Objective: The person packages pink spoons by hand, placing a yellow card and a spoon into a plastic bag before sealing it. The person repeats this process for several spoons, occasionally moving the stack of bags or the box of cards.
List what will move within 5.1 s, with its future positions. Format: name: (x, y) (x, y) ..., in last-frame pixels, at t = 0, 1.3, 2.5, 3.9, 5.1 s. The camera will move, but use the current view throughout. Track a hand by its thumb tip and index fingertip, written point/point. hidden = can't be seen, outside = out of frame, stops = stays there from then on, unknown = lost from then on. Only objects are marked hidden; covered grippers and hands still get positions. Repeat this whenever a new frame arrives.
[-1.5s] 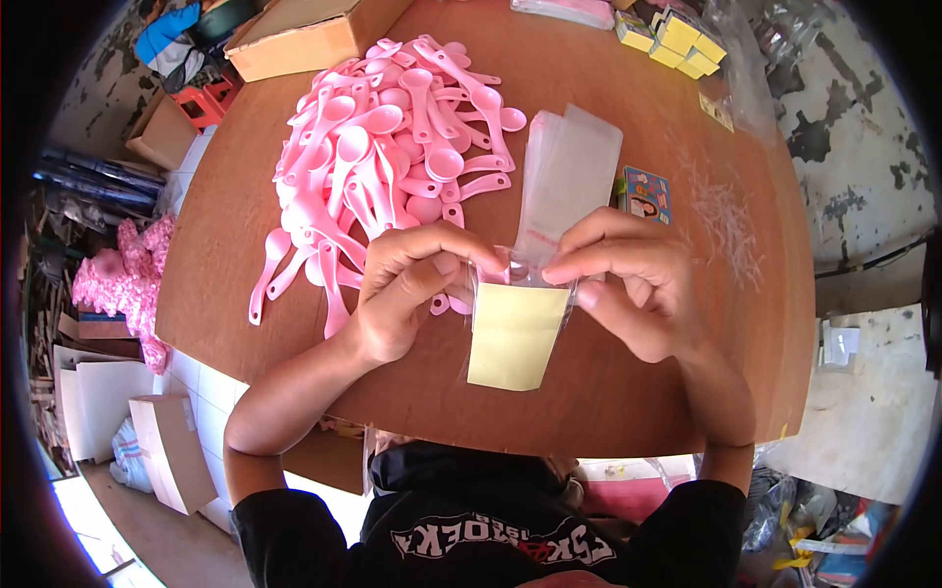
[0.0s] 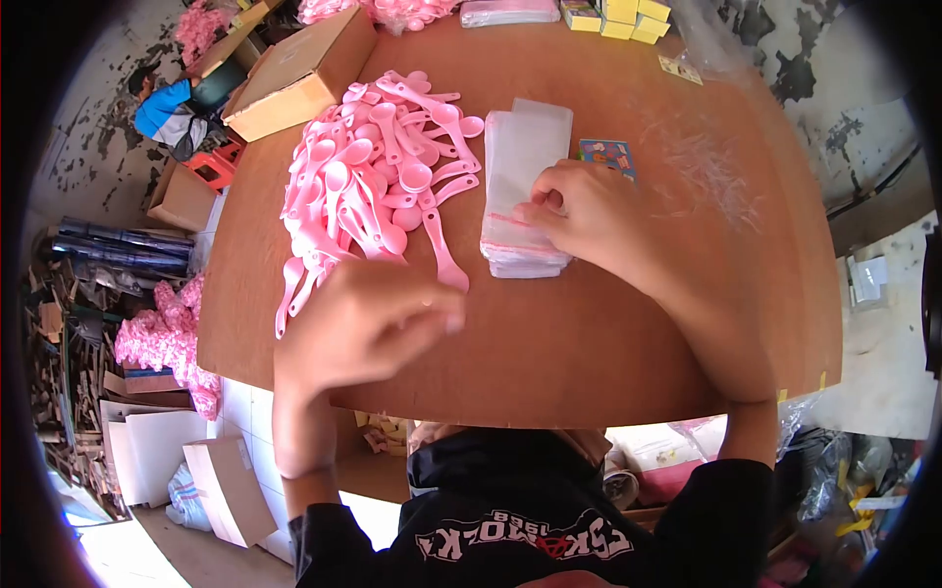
clear plastic bag: (524, 173) (504, 168) (462, 205) (479, 280) (493, 295)
yellow card: (606, 156) (606, 156) (601, 116) (480, 295) (473, 331)
left hand: (443, 317)/(445, 307) (478, 238)/(482, 199) (450, 203)/(465, 206) (488, 243)/(506, 225) (502, 317)/(518, 272)
right hand: (532, 208)/(547, 204) (523, 190)/(534, 186) (621, 99)/(610, 108) (506, 266)/(495, 255) (448, 130)/(451, 118)

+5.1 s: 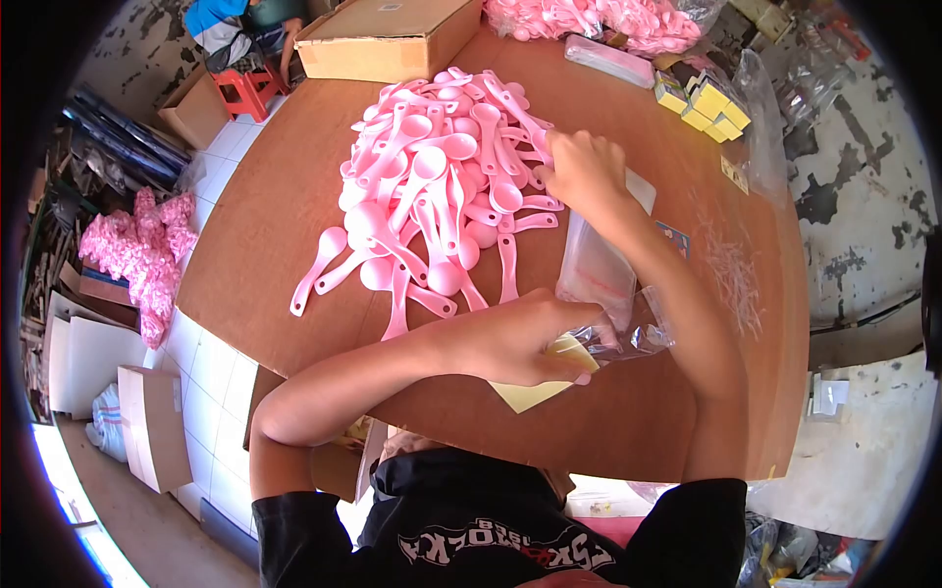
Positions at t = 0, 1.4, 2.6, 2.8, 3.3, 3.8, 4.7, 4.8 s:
clear plastic bag: (586, 353) (562, 271) (539, 263) (525, 293) (547, 303) (557, 300) (730, 204) (720, 216)
yellow card: (542, 375) (522, 336) (502, 312) (509, 311) (519, 326) (525, 328) (718, 209) (706, 225)
pink plastic spoon: (546, 151) hidden (674, 139) (696, 174) (659, 234) (611, 245) (735, 196) (724, 211)
left hand: (590, 375)/(615, 339) (580, 322)/(597, 269) (567, 293)/(575, 248) (570, 302)/(576, 270) (567, 318)/(587, 270) (586, 317)/(603, 244) (576, 266)/(589, 209) (576, 273)/(590, 220)
right hand: (550, 163)/(557, 153) (497, 299)/(474, 274) (684, 168)/(673, 151) (737, 180)/(728, 160) (689, 211)/(688, 192) (623, 218)/(642, 190) (782, 194)/(786, 178) (778, 208)/(780, 191)

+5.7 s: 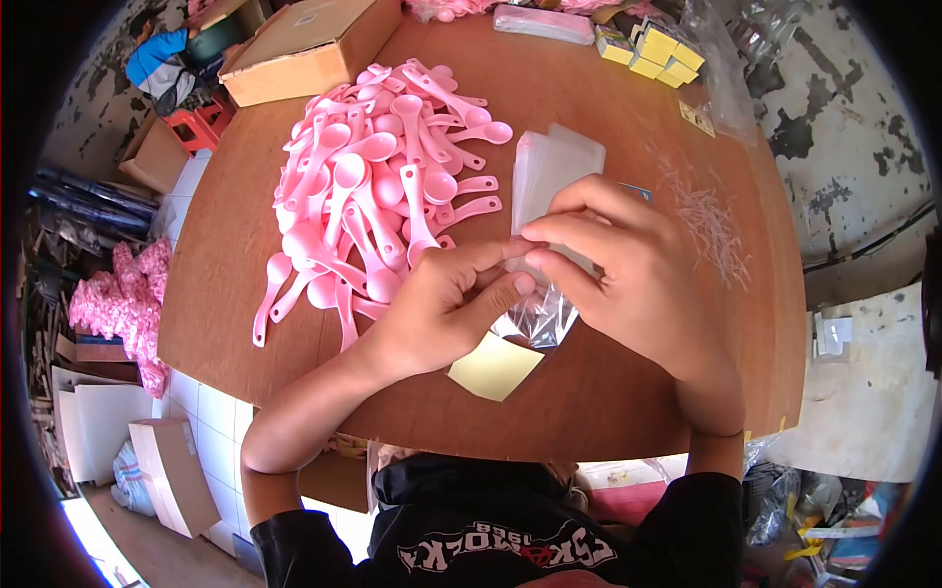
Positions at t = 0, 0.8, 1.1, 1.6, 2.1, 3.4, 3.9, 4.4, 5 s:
clear plastic bag: (518, 331) (531, 333) (528, 297) (509, 284) (540, 277) (514, 289) (514, 302) (513, 298) (389, 471)
yellow card: (496, 366) (502, 369) (505, 346) (490, 319) (532, 308) (515, 303) (515, 312) (513, 309) (379, 484)
pink plastic spoon: hidden hidden hidden hidden (516, 266) (492, 235) (492, 239) (493, 236) hidden
left hand: (529, 279)/(547, 252) (510, 306)/(544, 268) (497, 261)/(524, 222) (485, 230)/(508, 198) (524, 276)/(529, 223) (461, 217)/(487, 193) (456, 223)/(492, 223) (463, 230)/(483, 230) (364, 457)/(389, 439)
right hand: (545, 250)/(547, 237) (571, 252)/(574, 244) (712, 154)/(708, 158) (664, 146)/(652, 113) (572, 218)/(570, 214) (560, 221)/(539, 210) (585, 234)/(547, 235) (563, 258)/(545, 242) (606, 242)/(603, 199)

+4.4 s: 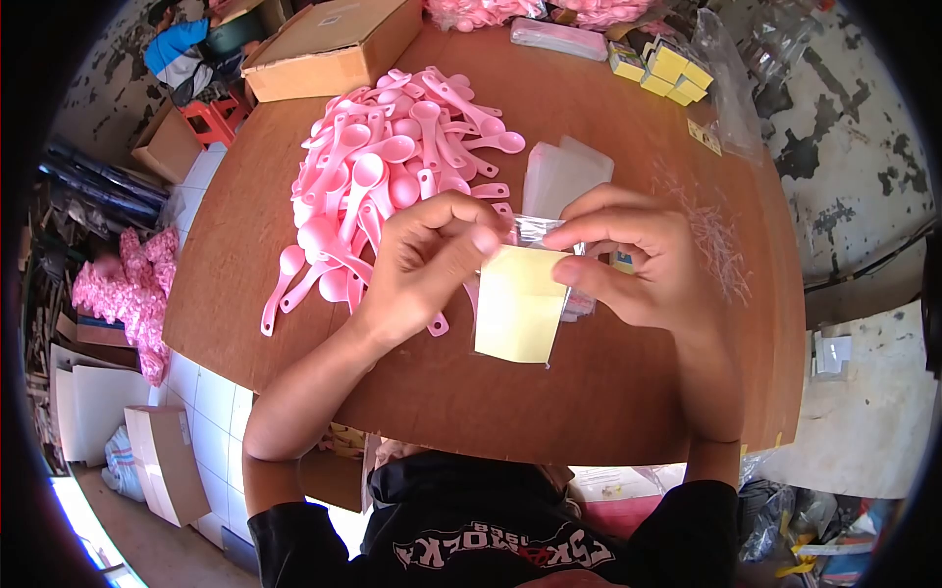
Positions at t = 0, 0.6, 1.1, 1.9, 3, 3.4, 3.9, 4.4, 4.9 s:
clear plastic bag: (521, 294) (393, 454) hidden hidden hidden hidden hidden hidden hidden
yellow card: (521, 304) (382, 467) hidden hidden hidden hidden hidden hidden hidden
clear plastic bag: hidden (587, 229) (570, 223) (552, 294) (500, 299) (490, 314) (492, 307) (497, 315) (505, 320)
yellow card: hidden hidden hidden hidden (625, 221) (576, 251) (509, 285) (474, 330) (476, 334)
left hand: (477, 228)/(496, 230) (369, 440)/(396, 421) (402, 518)/(412, 492) (508, 292)/(501, 285) (503, 288)/(514, 255) (511, 290)/(522, 261) (509, 291)/(519, 250) (511, 297)/(530, 250) (508, 328)/(513, 284)
right hand: (569, 259)/(554, 243) (610, 244)/(608, 204) (573, 262)/(585, 251) (623, 257)/(626, 245) (699, 193)/(679, 189) (618, 217)/(609, 220) (550, 248)/(546, 240) (528, 310)/(516, 307) (558, 245)/(534, 237)

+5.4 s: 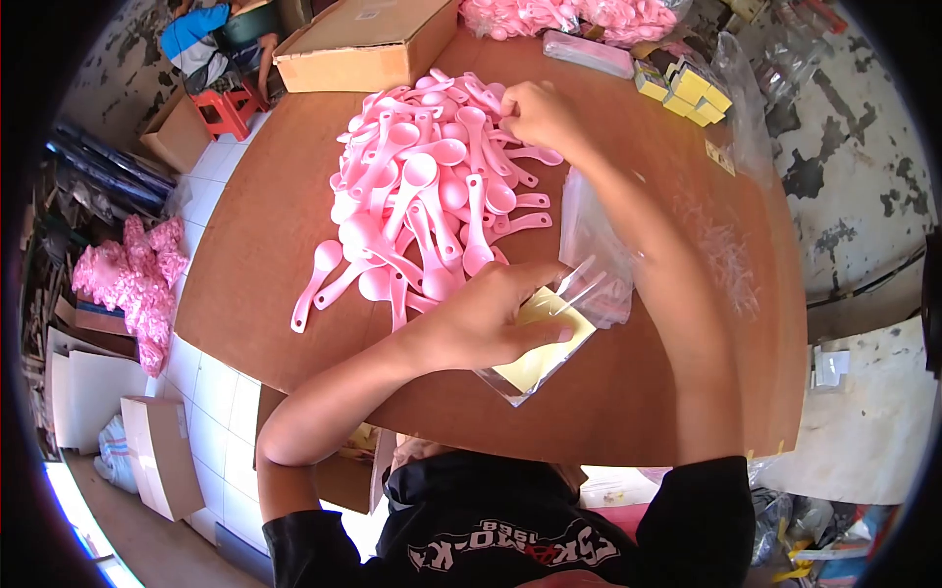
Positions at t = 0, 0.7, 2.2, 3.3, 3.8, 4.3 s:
clear plastic bag: (548, 323) (547, 301) (560, 288) (715, 207) (614, 354) (554, 341)
yellow card: (537, 341) (533, 315) (540, 311) (694, 207) (603, 387) (531, 371)
pink plastic spoon: (497, 106) (654, 139) (597, 225) (694, 192) (595, 366) hidden
left hand: (572, 331)/(566, 302) (560, 303)/(554, 273) (570, 298)/(562, 229) (572, 305)/(575, 223) (572, 310)/(589, 274) (566, 301)/(579, 272)
right hand: (511, 116)/(506, 105) (647, 136)/(646, 111) (607, 208)/(636, 164) (795, 196)/(798, 179) (651, 290)/(644, 276) (587, 267)/(590, 260)

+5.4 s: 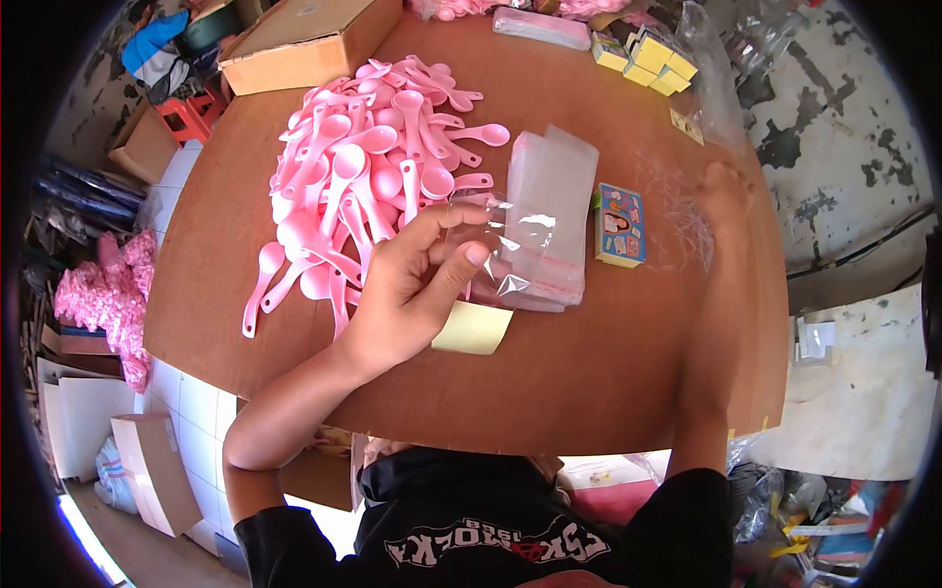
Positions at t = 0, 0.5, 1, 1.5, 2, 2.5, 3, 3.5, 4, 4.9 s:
clear plastic bag: (493, 279) (478, 287) (489, 275) (491, 294) (491, 295) (498, 281) (313, 480) hidden hidden hidden
yellow card: (471, 328) (469, 316) (488, 298) (492, 311) (492, 313) (497, 299) (306, 485) hidden hidden hidden
clear plastic bag: hidden hidden hidden hidden hidden hidden (571, 221) (554, 218) (565, 222) (548, 279)
left hand: (479, 247)/(488, 214) (469, 232)/(475, 226) (463, 226)/(476, 202) (438, 228)/(468, 213) (425, 232)/(456, 238) (479, 265)/(465, 216) (311, 489)/(326, 462) (480, 415)/(504, 386) (518, 286)/(551, 251) (524, 316)/(522, 313)
right hand: (688, 168)/(686, 165) (517, 282)/(508, 254) (520, 216)/(512, 206) (543, 227)/(520, 224) (560, 238)/(525, 242) (520, 266)/(520, 218) (582, 226)/(585, 214) (566, 245)/(572, 237) (599, 268)/(598, 262) (560, 340)/(562, 326)

